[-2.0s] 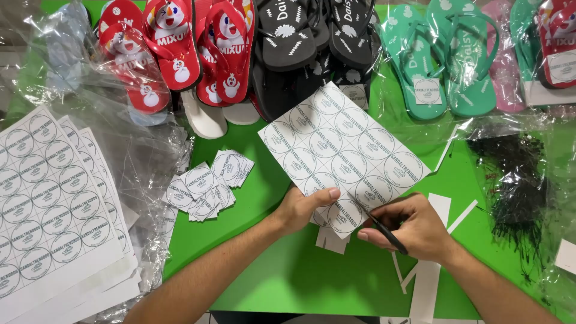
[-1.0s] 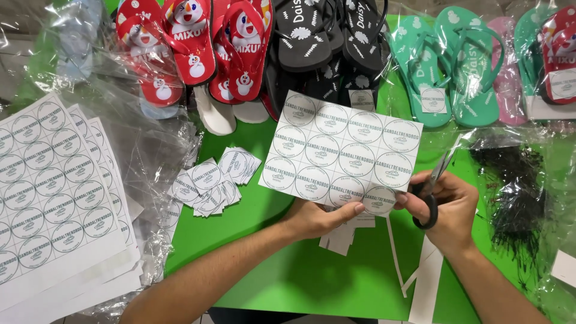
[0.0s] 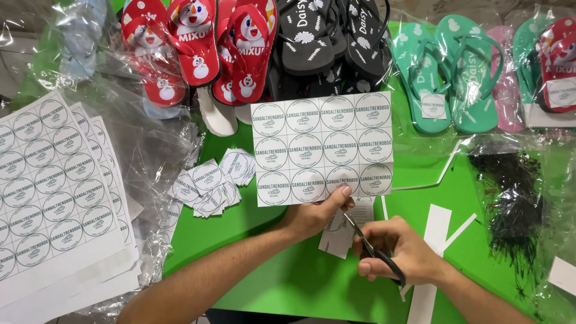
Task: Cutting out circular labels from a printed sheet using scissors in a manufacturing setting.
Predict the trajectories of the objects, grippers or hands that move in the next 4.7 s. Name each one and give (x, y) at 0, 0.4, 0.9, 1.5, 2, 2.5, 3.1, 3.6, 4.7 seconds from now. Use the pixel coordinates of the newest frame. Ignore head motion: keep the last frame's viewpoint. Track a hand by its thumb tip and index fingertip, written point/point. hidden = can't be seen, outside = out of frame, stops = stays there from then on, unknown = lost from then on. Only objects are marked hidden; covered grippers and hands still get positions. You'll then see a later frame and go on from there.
black-handled scissors: (369, 247) (373, 236) (374, 231) (373, 230) (374, 231) (374, 230) (375, 227) stops
printed sheet of circular labels: (322, 148) (322, 148) (320, 158) (317, 166) (318, 167) (321, 165) (324, 161) (325, 164) (328, 165)
small square cut label: (375, 179) (375, 178) (380, 180) (378, 181) (379, 182) (382, 181) (383, 179) (384, 182) (388, 184)
left hand: (347, 190)/(351, 207) (346, 190)/(347, 208) (355, 199)/(357, 202) (357, 201)/(353, 224) (356, 201)/(355, 224) (351, 202)/(353, 223) (343, 195)/(356, 215) (344, 196)/(359, 222) (350, 200)/(339, 226)
right hand: (357, 270)/(359, 260) (354, 250)/(359, 241) (354, 239)/(358, 232) (355, 240)/(357, 232) (357, 241)/(359, 233) (358, 239)/(360, 234) (359, 237)/(359, 230) (360, 238)/(361, 227) (363, 237)/(364, 228)

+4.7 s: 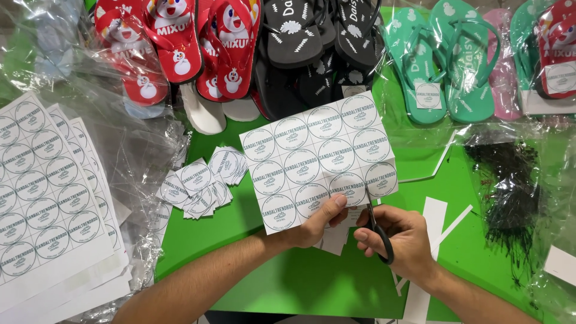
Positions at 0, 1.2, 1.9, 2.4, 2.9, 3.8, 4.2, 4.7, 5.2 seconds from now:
printed sheet of circular labels: (319, 162) (322, 161) (325, 163) (324, 163) (326, 161) (327, 161) (329, 161) (315, 157) (304, 152)
small square cut label: (381, 180) (385, 181) (388, 185) (388, 185) (388, 186) (390, 187) (391, 187) (361, 179) (361, 179)
left hand: (342, 198)/(332, 224) (346, 200)/(330, 224) (348, 202)/(329, 224) (347, 202)/(332, 223) (346, 202)/(352, 223) (348, 202)/(347, 221) (347, 200)/(328, 223) (337, 197)/(326, 219) (329, 190)/(320, 211)
right hand: (357, 234)/(359, 224) (356, 231)/(358, 223) (357, 230)/(360, 223) (357, 229)/(359, 221) (357, 228)/(358, 214) (358, 226)/(359, 214) (357, 226)/(361, 219) (355, 231)/(362, 221) (352, 229)/(358, 198)

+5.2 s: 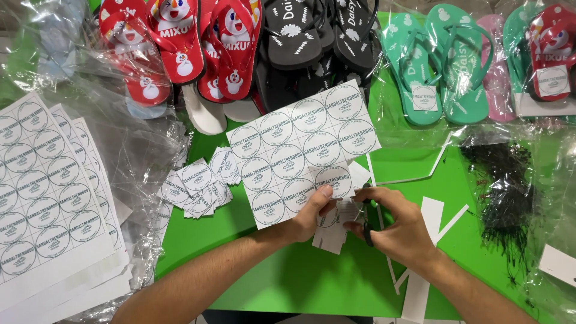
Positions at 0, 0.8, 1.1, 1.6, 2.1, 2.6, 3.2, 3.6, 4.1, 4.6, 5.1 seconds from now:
black-handled scissors: (367, 221) (381, 205) (360, 233) (352, 230) (376, 188) (374, 190) (389, 197) (366, 224) (347, 247) (341, 250) (385, 208)
small square cut label: (358, 175) (358, 175) (358, 175) (358, 175) (358, 175) (361, 185) (361, 190) (352, 196) stops
long thin white paper strip: (381, 221) (381, 221) (381, 221) (381, 221) (381, 221) (376, 242) (382, 235) stops
left hand: (328, 190)/(320, 211) (328, 190)/(325, 210) (327, 190)/(321, 211) (331, 189)/(319, 215) (331, 187)/(332, 212) (332, 187)/(329, 216) (332, 187)/(331, 212) (330, 188)/(330, 210) (329, 186)/(319, 213) (330, 187)/(320, 214) (329, 188)/(334, 209)
right hand: (351, 229)/(357, 198) (383, 208)/(379, 191) (374, 226)/(356, 220) (339, 242)/(346, 218) (361, 189)/(375, 168) (355, 191)/(372, 172) (368, 189)/(383, 180) (350, 220)/(358, 211) (360, 238)/(340, 234) (344, 236)/(337, 236) (355, 220)/(364, 202)

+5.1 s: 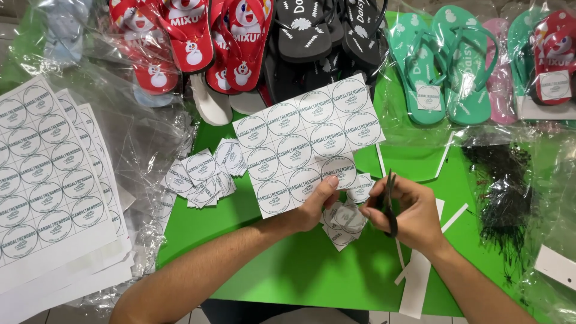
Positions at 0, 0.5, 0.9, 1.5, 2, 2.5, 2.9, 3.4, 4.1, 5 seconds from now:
black-handled scissors: (389, 203) (418, 184) (416, 189) (405, 191) (427, 190) (384, 216) (375, 214) stops
printed sheet of circular labels: (309, 144) (325, 151) (338, 159) (341, 148) (334, 140) (340, 130) (338, 133) (349, 136) stops
left hand: (333, 183)/(336, 204) (339, 189)/(334, 212) (341, 199)/(333, 214) (326, 188)/(340, 182) (333, 177)/(348, 176) (336, 170)/(332, 187) (340, 169)/(335, 187) (344, 180)/(340, 191) (349, 180)/(341, 193) (350, 182)/(340, 196)
right hand: (359, 214)/(368, 197) (387, 187)/(400, 175) (379, 195)/(401, 174) (368, 196)/(387, 177) (389, 190)/(417, 165) (371, 238)/(379, 217) (357, 229)/(357, 221) (362, 231)/(360, 225) (358, 226)/(360, 226) (357, 227)/(361, 227)

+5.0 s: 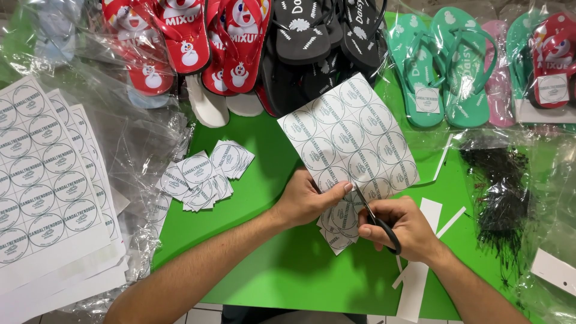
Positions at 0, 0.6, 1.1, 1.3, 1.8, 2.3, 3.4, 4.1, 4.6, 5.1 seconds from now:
printed sheet of circular labels: (347, 143) (347, 143) (348, 143) (349, 142) (352, 145) (353, 146) (354, 146) (359, 146) stops
left hand: (349, 186)/(339, 200) (348, 187)/(339, 200) (350, 187)/(339, 201) (351, 188)/(339, 201) (354, 188)/(341, 200) (353, 189)/(342, 201) (351, 193)/(353, 184) (355, 199)/(344, 209) stops

